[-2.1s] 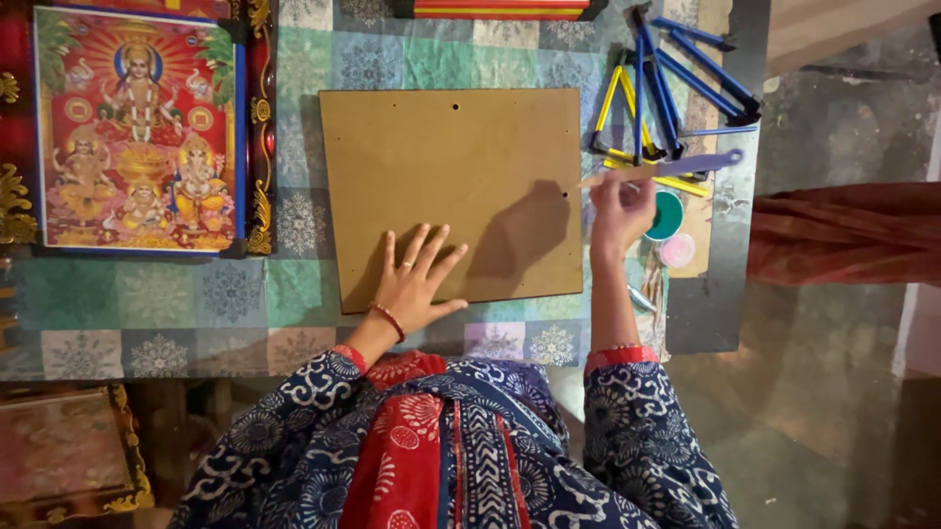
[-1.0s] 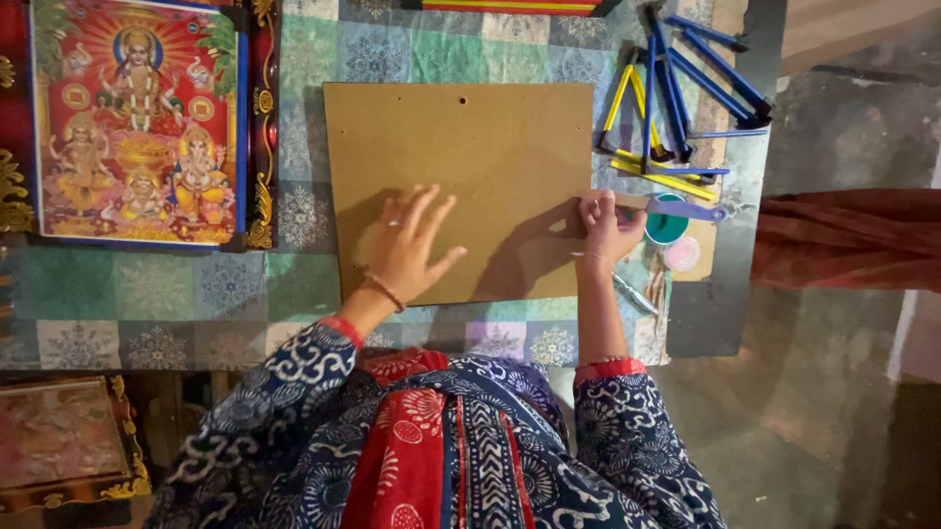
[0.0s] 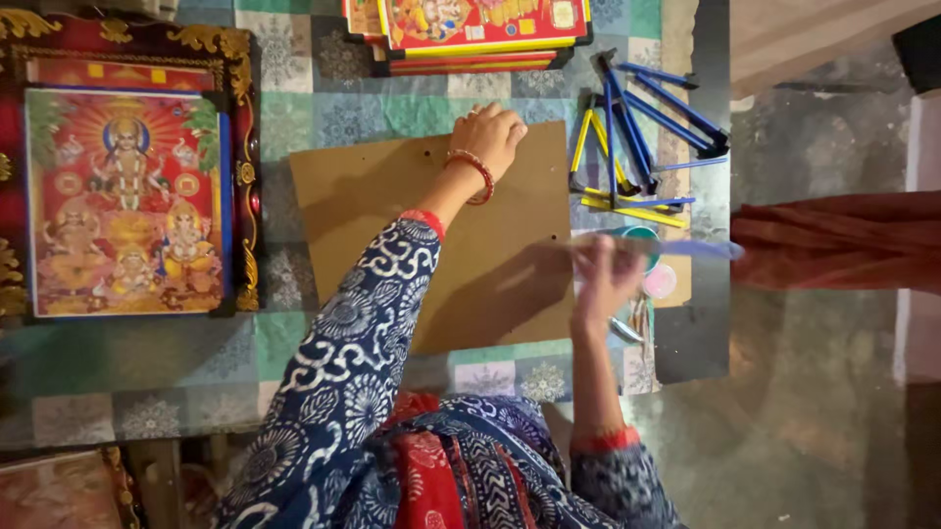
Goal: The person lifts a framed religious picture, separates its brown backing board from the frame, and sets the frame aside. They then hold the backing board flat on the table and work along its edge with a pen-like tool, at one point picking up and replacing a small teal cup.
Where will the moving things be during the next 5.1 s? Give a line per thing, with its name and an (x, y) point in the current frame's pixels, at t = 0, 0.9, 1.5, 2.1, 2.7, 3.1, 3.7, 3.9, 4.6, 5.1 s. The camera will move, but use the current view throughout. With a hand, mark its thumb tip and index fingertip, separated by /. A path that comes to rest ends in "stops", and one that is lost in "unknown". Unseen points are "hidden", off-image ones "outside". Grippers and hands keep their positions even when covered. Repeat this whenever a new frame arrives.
brown backing board: (438, 235) (380, 403) (413, 297) (439, 245) (443, 249) (438, 241) (430, 241) (432, 243) (431, 250) (433, 255)
blue-handled knife: (662, 247) hidden hidden (565, 365) stops
left hand: (525, 128)/(517, 128) outside (465, 519)/(477, 512) (286, 242)/(285, 213) (334, 289)/(316, 267) (340, 291)/(315, 263) (398, 361)/(390, 310) (402, 356)/(397, 308) (415, 318)/(410, 266) (453, 359)/(462, 297)
right hand: (608, 239)/(620, 235) (661, 372)/(584, 349) (623, 296)/(618, 276) (593, 225)/(582, 203) (554, 213)/(564, 197) (544, 195)/(556, 180) (515, 328)/(517, 294) (514, 324)/(519, 291) (590, 304)/(603, 275) (645, 246)/(653, 232)

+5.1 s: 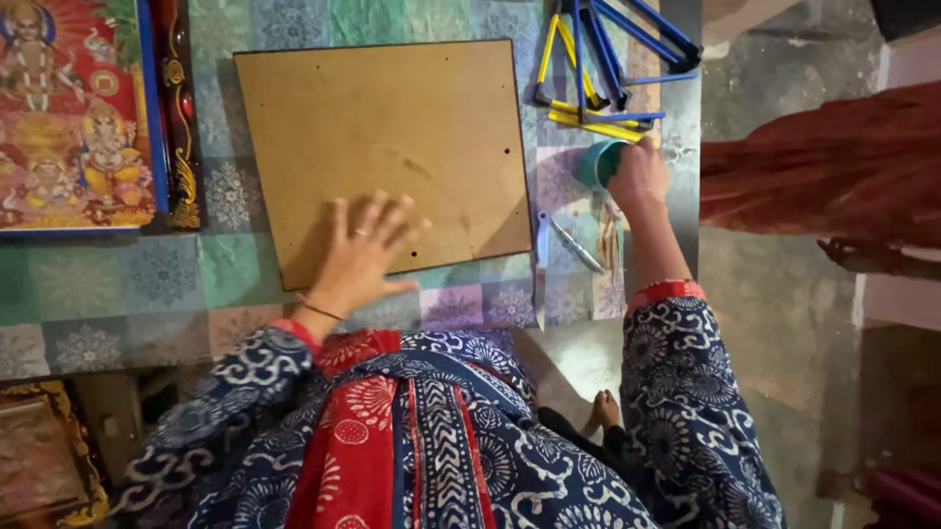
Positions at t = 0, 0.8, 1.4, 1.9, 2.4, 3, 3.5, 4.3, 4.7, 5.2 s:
brown backing board: (388, 162) (357, 127) (365, 122) stops
small teal cup: (600, 165) (570, 166) (579, 163) (615, 160) stops
left hand: (418, 285)/(424, 218) (357, 250)/(357, 190) (358, 249)/(356, 187) (359, 250)/(358, 188) (359, 249)/(357, 188) (381, 243)/(376, 182) stops
right hand: (615, 170)/(623, 154) (574, 188)/(562, 133) (581, 189)/(579, 132) (582, 179)/(650, 151) (549, 168)/(547, 164) (500, 198)/(499, 186) (493, 193)/(497, 180) (503, 193)/(502, 183) stops

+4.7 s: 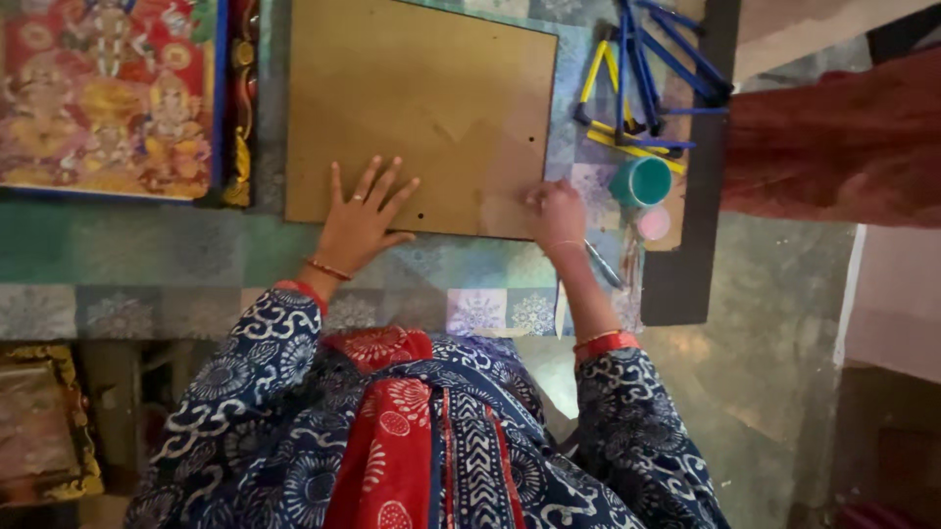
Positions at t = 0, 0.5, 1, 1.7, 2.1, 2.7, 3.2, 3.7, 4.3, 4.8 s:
left hand: (414, 239)/(415, 180) (414, 239)/(414, 179) (469, 203)/(464, 169) (574, 176)/(572, 176) (507, 99)/(505, 101) (503, 24)/(500, 28) (493, 35)/(488, 17) (497, 34)/(493, 35) (500, 28)/(498, 31) (506, 38)/(508, 20)
right hand: (535, 199)/(533, 196) (535, 196)/(533, 193) (568, 193)/(579, 184) (592, 169)/(592, 167) (549, 67)/(547, 65) (537, 73)/(541, 73) (537, 73)/(540, 73) (542, 69)/(539, 65) (541, 70)/(544, 67) (547, 91)/(540, 69)

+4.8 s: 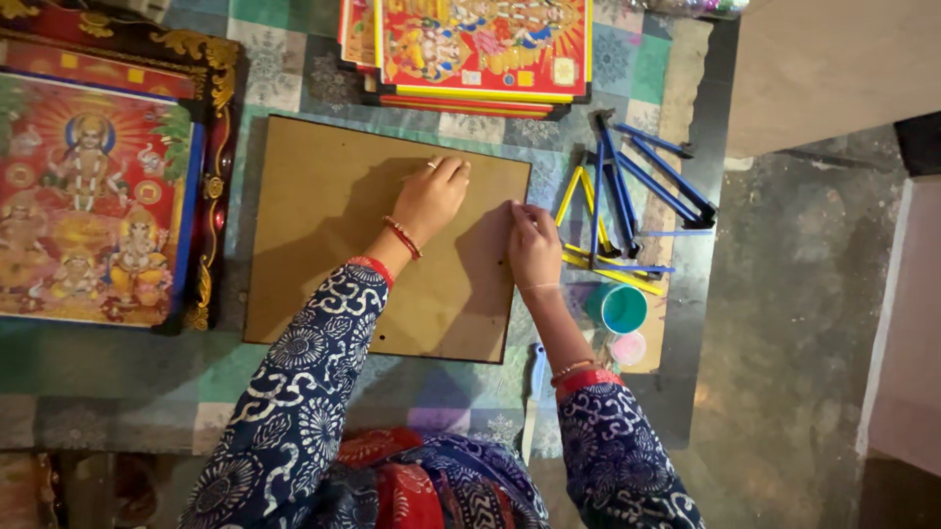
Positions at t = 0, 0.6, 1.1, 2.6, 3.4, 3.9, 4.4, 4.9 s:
left hand: (474, 174)/(476, 158) (464, 197)/(465, 162) (571, 295)/(572, 292) (280, 225)/(270, 217) (274, 141)/(252, 122) (281, 143)/(253, 119) (281, 142)/(257, 124) (280, 145)/(261, 128)
right hand: (518, 217)/(511, 197) (587, 255)/(600, 238) (579, 313)/(579, 303) (341, 141)/(343, 127) (328, 136)/(337, 124) (331, 125)/(328, 122) (325, 136)/(321, 136) (347, 137)/(343, 132)

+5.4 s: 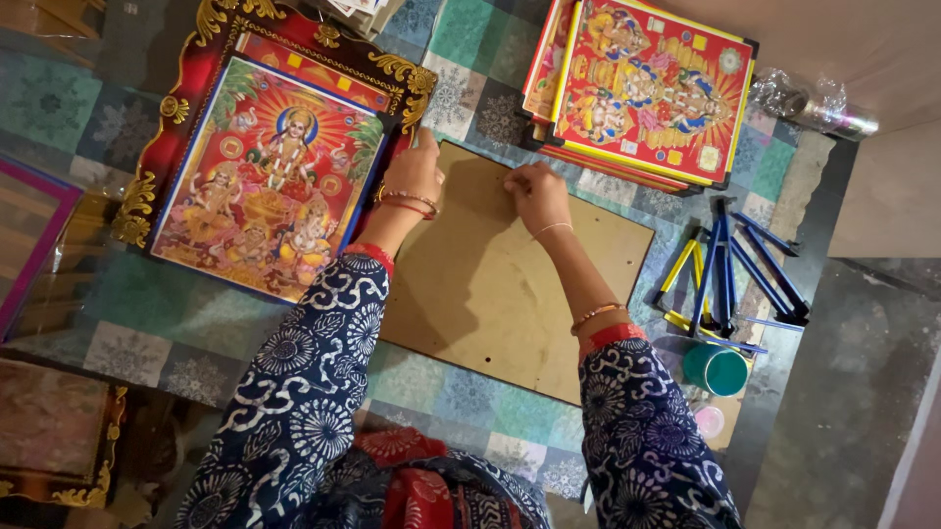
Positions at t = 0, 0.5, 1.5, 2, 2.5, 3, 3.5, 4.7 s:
small pink round container: (709, 420) (709, 420) (709, 420) (709, 420) (709, 420) (709, 420) (709, 420) (704, 386)
left hand: (440, 152)/(434, 128) (441, 151)/(445, 127) (448, 162)/(446, 146) (447, 157)/(446, 147) (444, 155)/(447, 147) (445, 155)/(447, 147) (450, 160)/(451, 165) (435, 207)/(430, 182)
right hand: (500, 176)/(502, 168) (499, 175)/(500, 169) (499, 170)/(495, 176) (501, 175)/(500, 172) (494, 166)/(492, 163) (490, 170)/(503, 157) (557, 280)/(559, 274) (667, 365)/(716, 364)

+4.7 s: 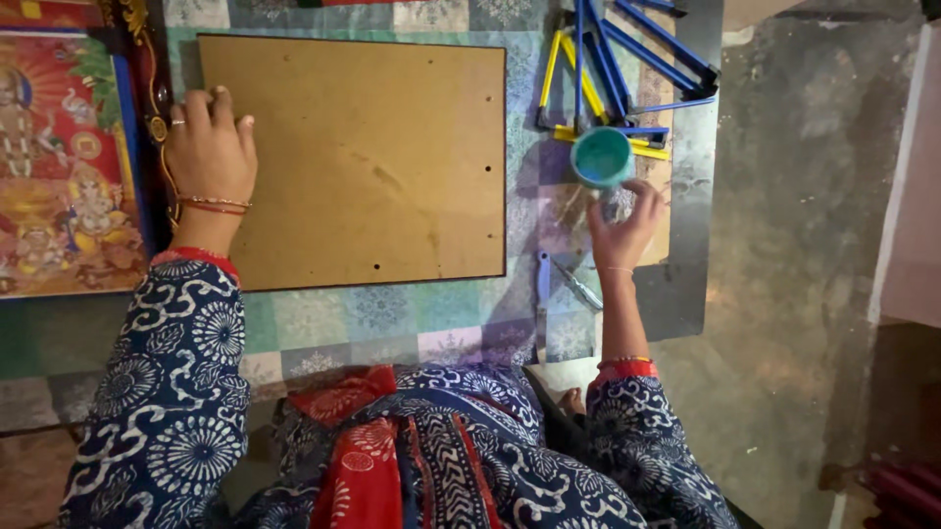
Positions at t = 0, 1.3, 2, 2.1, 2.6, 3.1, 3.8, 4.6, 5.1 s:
small teal cup: (601, 156) (600, 182) (579, 186) (602, 180) (620, 199) stops
small pink round container: (617, 204) hidden hidden hidden (645, 262) stops
left hand: (248, 125)/(221, 96) (256, 132)/(221, 90) (257, 136)/(221, 92) (258, 136)/(221, 91) (260, 131)/(211, 87) (541, 163)/(541, 160) (539, 166)/(537, 165) (332, 295)/(313, 280) (338, 284)/(319, 268)
right hand: (588, 199)/(634, 177) (566, 200)/(631, 161) (575, 211)/(596, 161) (578, 207)/(631, 162) (583, 215)/(664, 198) (550, 178)/(546, 167) (552, 170)/(551, 168) (449, 267)/(450, 265) (460, 259)/(449, 260)

